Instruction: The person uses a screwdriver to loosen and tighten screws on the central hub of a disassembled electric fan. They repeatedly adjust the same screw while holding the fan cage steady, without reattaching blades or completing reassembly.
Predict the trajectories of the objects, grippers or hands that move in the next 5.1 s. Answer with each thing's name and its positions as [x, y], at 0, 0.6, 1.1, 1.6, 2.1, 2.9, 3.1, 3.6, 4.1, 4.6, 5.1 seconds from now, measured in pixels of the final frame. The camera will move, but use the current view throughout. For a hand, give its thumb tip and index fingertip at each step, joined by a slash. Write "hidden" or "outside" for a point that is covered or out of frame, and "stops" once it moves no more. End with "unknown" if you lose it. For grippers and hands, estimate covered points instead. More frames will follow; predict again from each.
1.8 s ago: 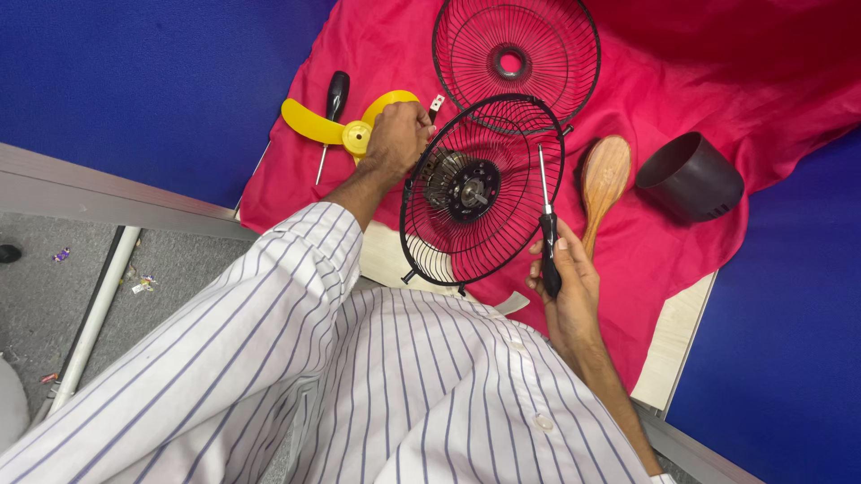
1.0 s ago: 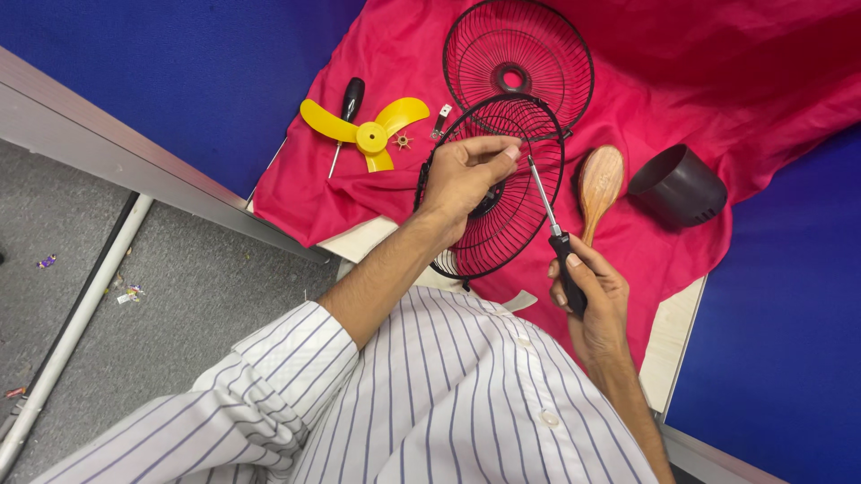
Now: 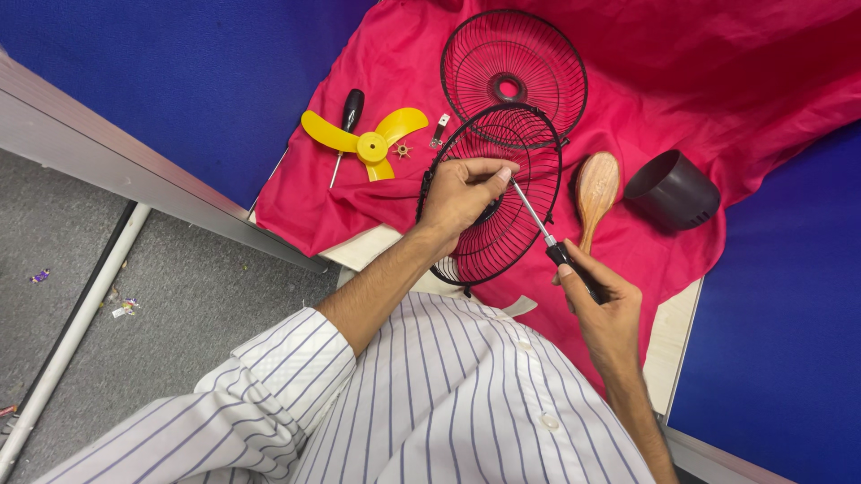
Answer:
black wire fan cage with motor: [494, 199] [494, 199] [494, 199] [494, 199] [483, 195] [483, 198] [486, 192] [487, 192] [485, 193] [484, 185] [483, 183]
black-handled screwdriver: [553, 247] [547, 260] [540, 254] [531, 237] [533, 230] [555, 200] [552, 197] [558, 225] [544, 230] [552, 157] [512, 171]
small metal screw: [511, 177] [505, 192] [502, 185] [488, 179] [487, 177] [495, 184] [497, 176] [519, 157] [545, 155] [548, 60] [494, 88]
left hand: [508, 172]/[516, 166] [504, 188]/[512, 179] [498, 201]/[483, 182] [392, 127]/[398, 126] [445, 163]/[449, 146] [449, 209]/[448, 158] [440, 211]/[444, 155] [463, 237]/[444, 150] [480, 234]/[472, 172] [485, 223]/[465, 166] [489, 222]/[465, 166]
right hand: [563, 272]/[566, 243] [562, 276]/[552, 257] [554, 269]/[545, 252] [547, 248]/[538, 234] [550, 243]/[541, 228] [575, 206]/[561, 197] [572, 204]/[563, 193] [573, 239]/[561, 225] [545, 251]/[536, 238] [535, 192]/[549, 174] [504, 202]/[516, 187]

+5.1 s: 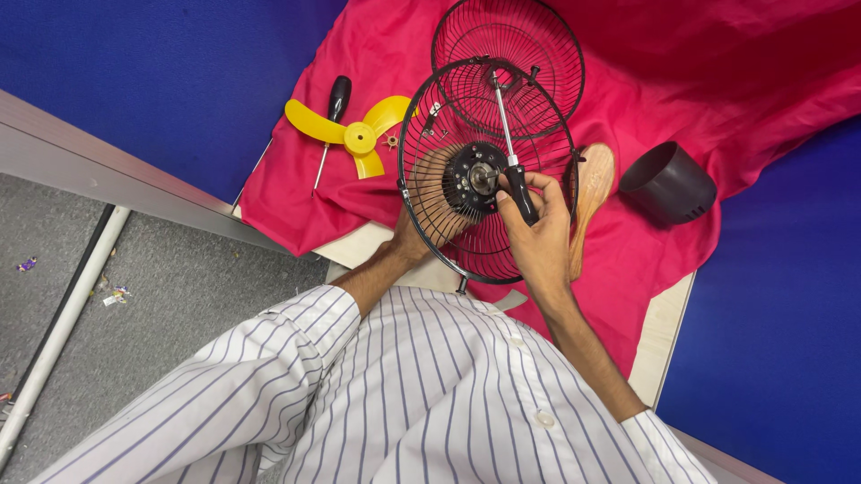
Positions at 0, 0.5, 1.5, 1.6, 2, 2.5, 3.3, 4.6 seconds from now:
black-handled screwdriver: [511, 161] [511, 160] [556, 206] [558, 208] [578, 200] [567, 201] [570, 202] [546, 232]
small metal screw: [494, 74] [492, 74] [514, 133] [515, 138] [580, 113] [560, 117] [561, 120] [512, 181]
right hand: [503, 194]/[515, 178] [502, 195]/[512, 179] [555, 235]/[559, 220] [560, 239]/[565, 221] [549, 225]/[578, 211] [545, 238]/[572, 217] [550, 238]/[576, 216] [552, 243]/[541, 225]

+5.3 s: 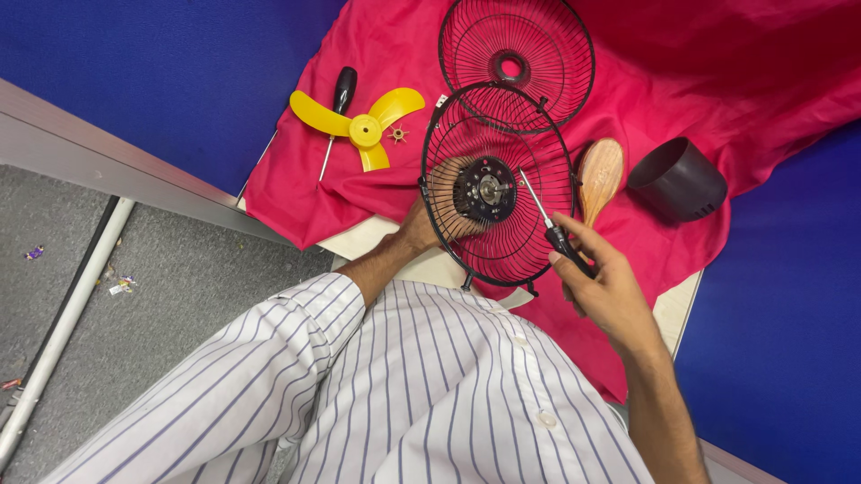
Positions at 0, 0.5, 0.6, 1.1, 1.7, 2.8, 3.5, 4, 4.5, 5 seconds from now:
black-handled screwdriver: [552, 230] [547, 225] [548, 227] [549, 221] [540, 202] [556, 194] stops
right hand: [550, 259]/[552, 218] [561, 244]/[563, 227] [560, 243]/[560, 225] [564, 218]/[565, 233] [541, 216]/[541, 194] [587, 195]/[613, 151] [585, 204]/[593, 152] [568, 210]/[581, 163] [591, 205]/[610, 156] [615, 196]/[620, 183]

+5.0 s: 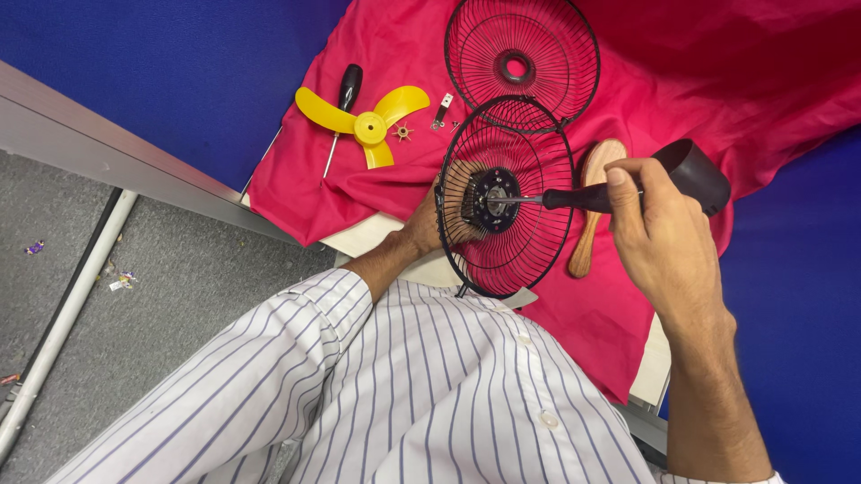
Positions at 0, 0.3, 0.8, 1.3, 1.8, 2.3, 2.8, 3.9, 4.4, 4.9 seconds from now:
black-handled screwdriver: [562, 199] [566, 197] [566, 196] [567, 204] [567, 203] [592, 218] hidden hidden [534, 270] [595, 302]
right hand: [621, 196]/[626, 183] [594, 187]/[615, 145] [590, 192]/[601, 159] [585, 209]/[596, 171] [586, 212]/[605, 172] [693, 152]/[694, 151] [480, 202]/[486, 194] [486, 201]/[492, 191] [518, 203]/[514, 201] [591, 225]/[590, 237]

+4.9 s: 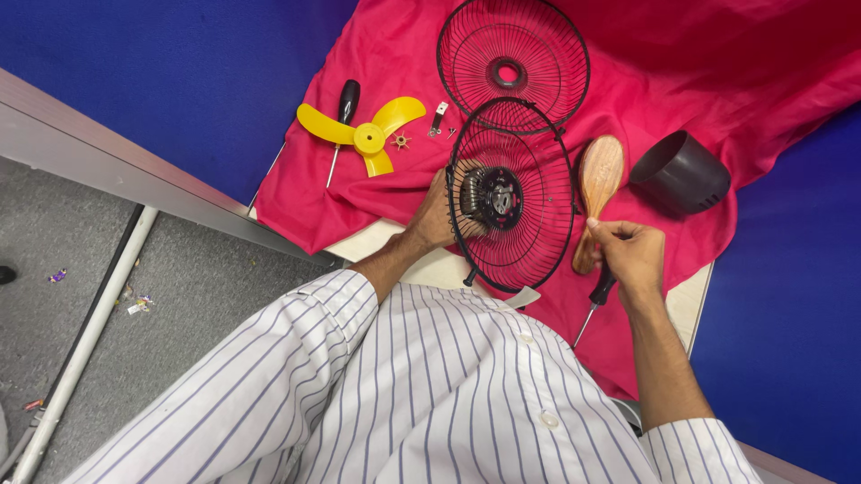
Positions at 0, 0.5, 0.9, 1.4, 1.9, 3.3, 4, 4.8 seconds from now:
black wire fan cage with motor: [502, 198] [493, 184] [480, 183] [477, 185] [476, 187] [473, 192] stops
black-handled screwdriver: [599, 294] [575, 279] [577, 257] [576, 246] [570, 246] [575, 237] stops
left hand: [485, 229]/[482, 173] [490, 225]/[465, 162] [482, 232]/[470, 167] stops
right hand: [589, 219]/[589, 231] [564, 209]/[563, 211] [558, 190]/[559, 188] [556, 184]/[557, 181] [559, 181]/[558, 176] [550, 176]/[552, 171] stops

